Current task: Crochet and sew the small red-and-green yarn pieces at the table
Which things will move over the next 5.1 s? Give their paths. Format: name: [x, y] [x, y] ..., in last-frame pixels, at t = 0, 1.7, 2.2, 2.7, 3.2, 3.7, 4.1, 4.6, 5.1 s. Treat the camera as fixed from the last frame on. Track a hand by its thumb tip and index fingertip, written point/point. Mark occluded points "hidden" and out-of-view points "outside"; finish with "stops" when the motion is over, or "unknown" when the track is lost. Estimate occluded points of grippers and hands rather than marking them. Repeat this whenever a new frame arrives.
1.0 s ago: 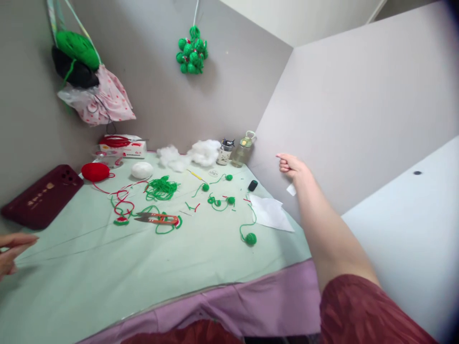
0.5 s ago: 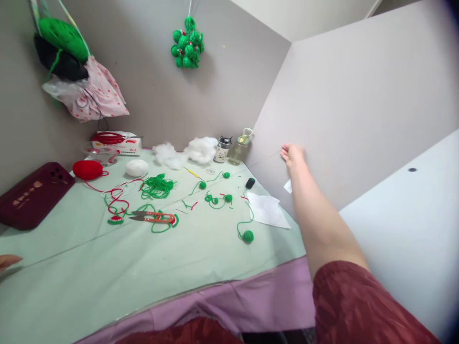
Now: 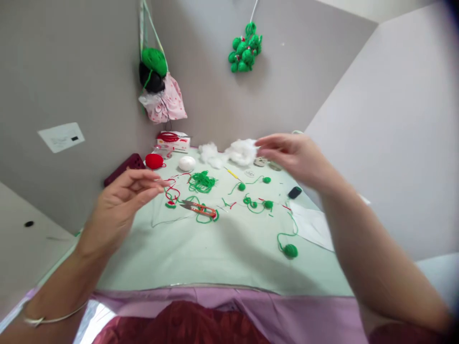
thin black thread: [169, 220] [217, 192] [187, 217] [179, 220] [141, 223] stops
left hand: [157, 187]/[154, 179] [207, 193]/[206, 207] unknown
right hand: [266, 154]/[259, 148] [242, 185]/[246, 198] [283, 176]/[284, 187] [282, 175]/[275, 180] [234, 201]/[227, 188] [227, 205]/[227, 210] [230, 197]/[230, 199] [217, 206]/[216, 207] [222, 206]/[221, 208]

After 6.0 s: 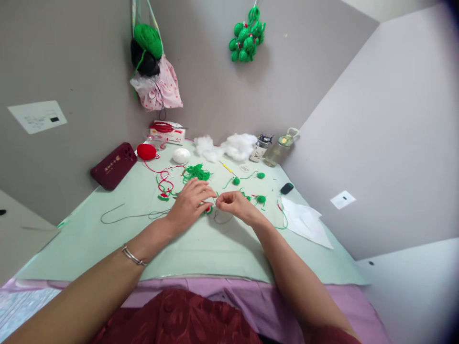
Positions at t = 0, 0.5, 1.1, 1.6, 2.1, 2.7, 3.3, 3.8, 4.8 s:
thin black thread: [133, 216] [134, 216] [135, 215] [136, 215] [133, 216] [134, 216] [139, 214] [142, 215] [143, 215]
left hand: [210, 201]/[216, 201] [213, 194]/[213, 188] [209, 186]/[205, 190] [216, 193]/[212, 197] [213, 192]/[211, 195] [209, 187]/[206, 191] [212, 191]/[210, 191] [216, 195]/[216, 199] [216, 196]/[217, 200]
right hand: [217, 206]/[217, 210] [219, 196]/[218, 200] [218, 194]/[219, 198] [217, 196]/[217, 198] [216, 186]/[216, 188] [212, 187]/[213, 189] [218, 190]/[217, 191] [218, 192]/[216, 196] [218, 194]/[216, 199]

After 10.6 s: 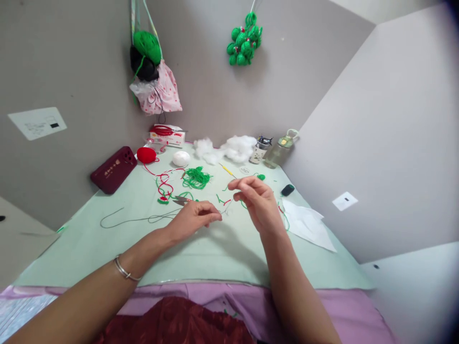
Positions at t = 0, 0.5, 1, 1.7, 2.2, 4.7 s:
thin black thread: [136, 220] [168, 216] [168, 215] [221, 219] [222, 221] [214, 223]
left hand: [222, 218]/[220, 223] [151, 203]/[152, 207] [144, 205]/[140, 205] [211, 201]/[210, 206] [209, 199]/[206, 197] [189, 222]/[188, 225]
right hand: [240, 185]/[239, 190] [256, 176]/[256, 182] [235, 184]/[234, 189] [210, 200]/[210, 195] [216, 195]/[215, 198] [239, 186]/[229, 182]

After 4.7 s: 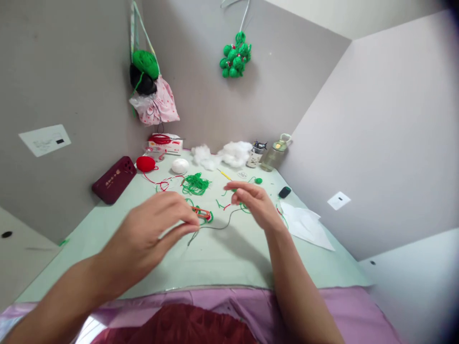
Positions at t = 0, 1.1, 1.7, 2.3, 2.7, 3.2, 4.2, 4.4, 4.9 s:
thin black thread: [215, 227] [217, 209] [201, 186] [222, 216] [236, 245] [219, 249] [225, 248] stops
small red-and-green crochet piece: [209, 218] [209, 218] [209, 218] [209, 218] [209, 218] [197, 210] [207, 198] stops
left hand: [192, 228]/[191, 231] [191, 198]/[191, 204] unknown
right hand: [237, 191]/[227, 187] [226, 209]/[225, 217] [280, 204]/[277, 209] [309, 188]/[311, 194] [299, 179]/[305, 179] [211, 218]/[208, 220] [227, 198]/[227, 200] [221, 204]/[219, 207] [222, 206]/[220, 211]

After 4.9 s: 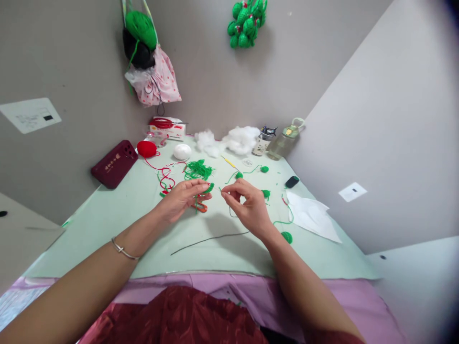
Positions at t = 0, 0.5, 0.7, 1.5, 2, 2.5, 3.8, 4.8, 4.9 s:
thin black thread: [226, 235] [227, 235] [227, 235] [227, 235] [226, 235] [226, 231] [235, 195] [239, 195] [239, 203]
sewing needle: [220, 189] [219, 192] [218, 192] [217, 193] [214, 191] hidden [246, 176] hidden hidden
small red-and-green crochet piece: [209, 188] [213, 192] [213, 192] [214, 193] [214, 195] [215, 208] [213, 205] [213, 203] [212, 198]
left hand: [211, 187]/[209, 189] [214, 192]/[213, 192] [213, 190]/[215, 190] [215, 193]/[213, 192] [216, 195]/[213, 198] [218, 207]/[215, 208] [217, 204]/[212, 206] [216, 201]/[211, 202] [214, 198]/[210, 198]
right hand: [225, 193]/[223, 199] [221, 193]/[220, 198] [221, 193]/[218, 195] [218, 194]/[218, 195] [216, 195]/[213, 196] [274, 163]/[274, 169] [249, 174]/[248, 178] [254, 172]/[248, 171] [252, 174]/[245, 167]

